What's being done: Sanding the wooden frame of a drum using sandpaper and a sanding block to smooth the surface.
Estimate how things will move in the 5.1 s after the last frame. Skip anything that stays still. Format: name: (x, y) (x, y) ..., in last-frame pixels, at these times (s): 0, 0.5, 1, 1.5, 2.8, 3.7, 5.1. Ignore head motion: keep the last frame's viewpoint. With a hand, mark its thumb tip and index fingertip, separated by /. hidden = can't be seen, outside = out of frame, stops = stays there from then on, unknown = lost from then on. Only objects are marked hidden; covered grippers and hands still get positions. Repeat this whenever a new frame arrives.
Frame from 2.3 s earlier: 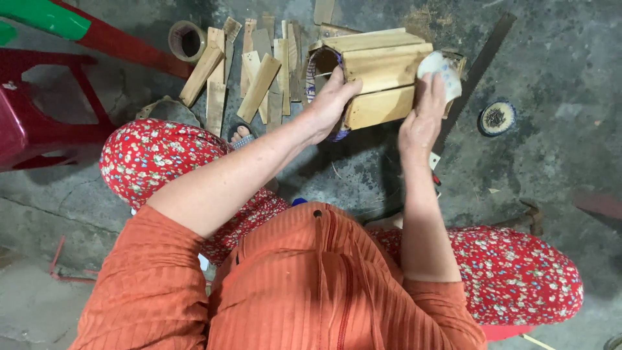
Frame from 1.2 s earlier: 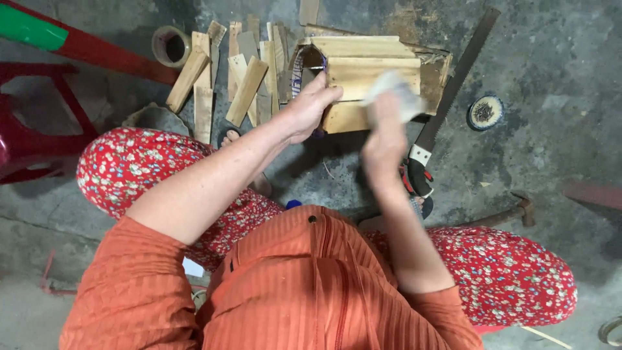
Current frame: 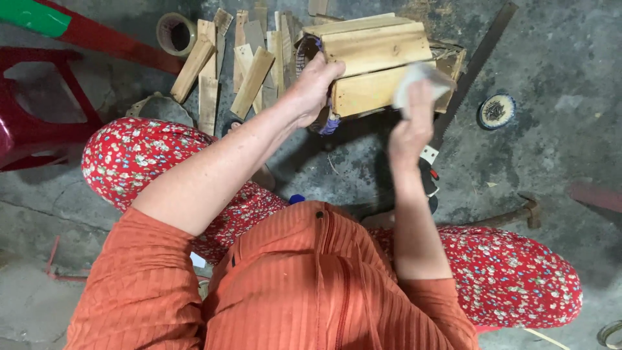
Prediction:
wooden slatted drum frame: (366, 70) (369, 70) (375, 86) (377, 87) (372, 89) (366, 98) (367, 88)
folded sandpaper sheet: (421, 87) (376, 107) (446, 83) (401, 94) (382, 105) (458, 92) (474, 92)
left hand: (351, 69)/(323, 55) (348, 65)/(324, 52) (375, 117)/(375, 71) (365, 130)/(370, 84) (355, 81)/(355, 73) (349, 73)/(345, 68) (360, 81)/(356, 75)
right hand: (405, 123)/(410, 88) (384, 135)/(372, 103) (435, 112)/(438, 88) (402, 121)/(388, 94) (383, 126)/(372, 105) (444, 115)/(446, 95) (455, 112)/(463, 92)

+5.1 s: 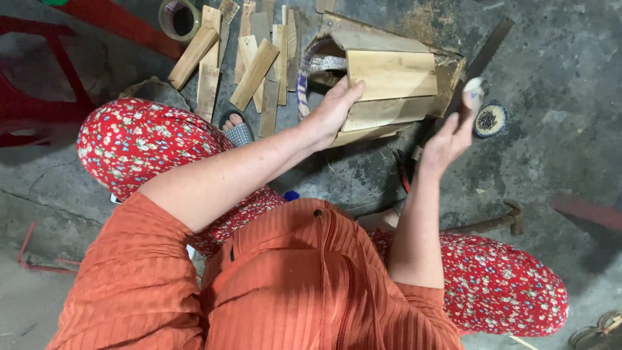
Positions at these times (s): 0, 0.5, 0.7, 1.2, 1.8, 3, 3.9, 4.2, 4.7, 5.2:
wooden slatted drum frame: (369, 87) (369, 87) (368, 83) (365, 93) (363, 109) (371, 83) (365, 86) stops
folded sandpaper sheet: (472, 98) (417, 98) (407, 92) (422, 103) (404, 107) (434, 91) (404, 95) (425, 100) (399, 90) (404, 95)
left hand: (363, 80)/(358, 73) (359, 76)/(355, 79) (363, 76)/(366, 78) (345, 53)/(342, 58) (372, 99)/(369, 92) (355, 136)/(368, 100) (368, 120)/(371, 101) (358, 130)/(362, 115) (350, 138)/(358, 127) (349, 139)/(358, 127)
right hand: (453, 116)/(462, 97) (400, 121)/(394, 95) (399, 115)/(389, 93) (409, 124)/(406, 99) (391, 121)/(386, 104) (412, 109)/(409, 87) (391, 117)/(384, 94) (404, 118)/(398, 95) (394, 115)/(384, 93) (392, 123)/(383, 97)

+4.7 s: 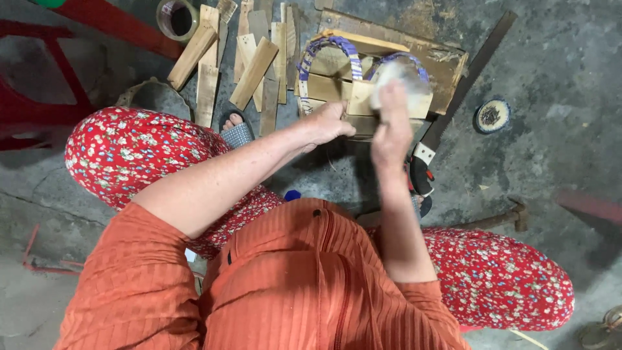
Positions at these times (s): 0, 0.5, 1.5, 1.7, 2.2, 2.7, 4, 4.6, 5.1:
wooden slatted drum frame: (363, 86) (363, 87) (379, 85) (371, 88) (371, 84) (369, 83) (365, 80) (364, 79) (366, 102)
folded sandpaper sheet: (399, 87) (404, 92) (469, 90) (444, 92) (369, 102) (400, 96) (428, 97) (436, 87) (428, 92)
left hand: (350, 136)/(357, 125) (349, 138)/(358, 125) (362, 103)/(368, 80) (360, 71)/(354, 71) (351, 59)/(345, 63) (352, 54)/(343, 59) (366, 116)/(366, 72) (358, 115)/(373, 70) (375, 82)/(373, 77)
right hand: (394, 113)/(384, 90) (392, 121)/(383, 95) (448, 117)/(454, 91) (428, 116)/(428, 91) (378, 125)/(370, 98) (403, 114)/(397, 90) (411, 115)/(408, 92) (418, 110)/(411, 91) (407, 108)/(411, 86)

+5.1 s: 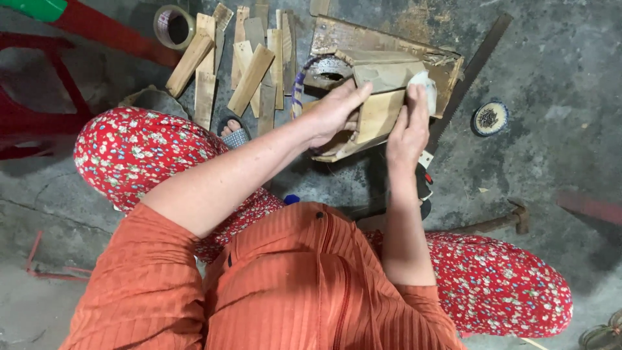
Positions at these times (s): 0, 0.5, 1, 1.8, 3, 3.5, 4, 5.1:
wooden slatted drum frame: (361, 104) (360, 100) (359, 86) (359, 69) (365, 79) stops
folded sandpaper sheet: (422, 93) (390, 99) (407, 86) (371, 100) (427, 91) (414, 90) (468, 94) (431, 92)
left hand: (368, 85)/(368, 80) (354, 82)/(355, 83) (357, 75)/(338, 62) (353, 102)/(361, 75) (365, 76)/(343, 45) (352, 70)/(344, 48) (341, 48)/(349, 43) (373, 97)/(344, 54)
right hand: (401, 109)/(404, 87) (389, 118)/(380, 97) (394, 127)/(394, 86) (379, 116)/(370, 94) (416, 111)/(421, 95) (402, 117)/(403, 91) (446, 116)/(456, 94) (415, 117)/(421, 85)

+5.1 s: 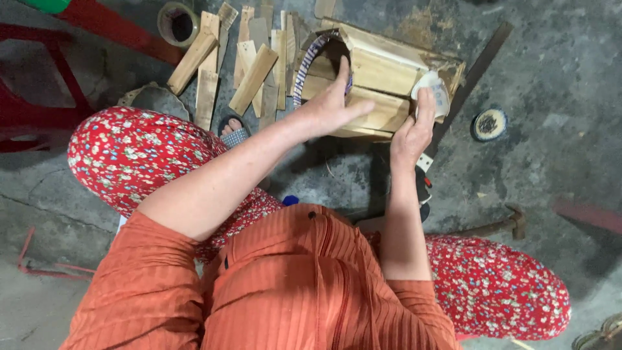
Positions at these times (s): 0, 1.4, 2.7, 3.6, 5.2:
folded sandpaper sheet: (431, 95) (368, 109) (437, 107) (406, 107) (326, 152)
left hand: (373, 100)/(345, 56) (343, 54)/(324, 56) (339, 123)/(346, 97) (344, 102)/(344, 89) unknown
right hand: (414, 121)/(422, 89) (370, 125)/(366, 106) (431, 125)/(431, 114) (402, 126)/(392, 105) (331, 162)/(331, 153)

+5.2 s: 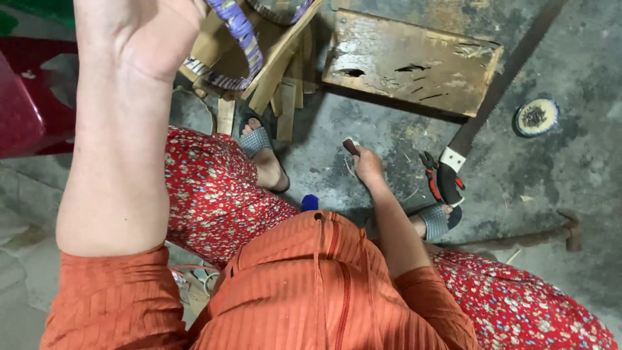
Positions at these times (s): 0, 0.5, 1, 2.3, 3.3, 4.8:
wooden slatted drum frame: hidden hidden (308, 44) (515, 69) (373, 68) (390, 81)
folded sandpaper sheet: (351, 147) (346, 149) (397, 111) (589, 132) (464, 69) (484, 97)
right hand: (355, 157)/(356, 148) (346, 156)/(352, 148) (394, 114)/(401, 109) (588, 138)/(593, 113) (455, 93)/(461, 70) (465, 109)/(479, 92)

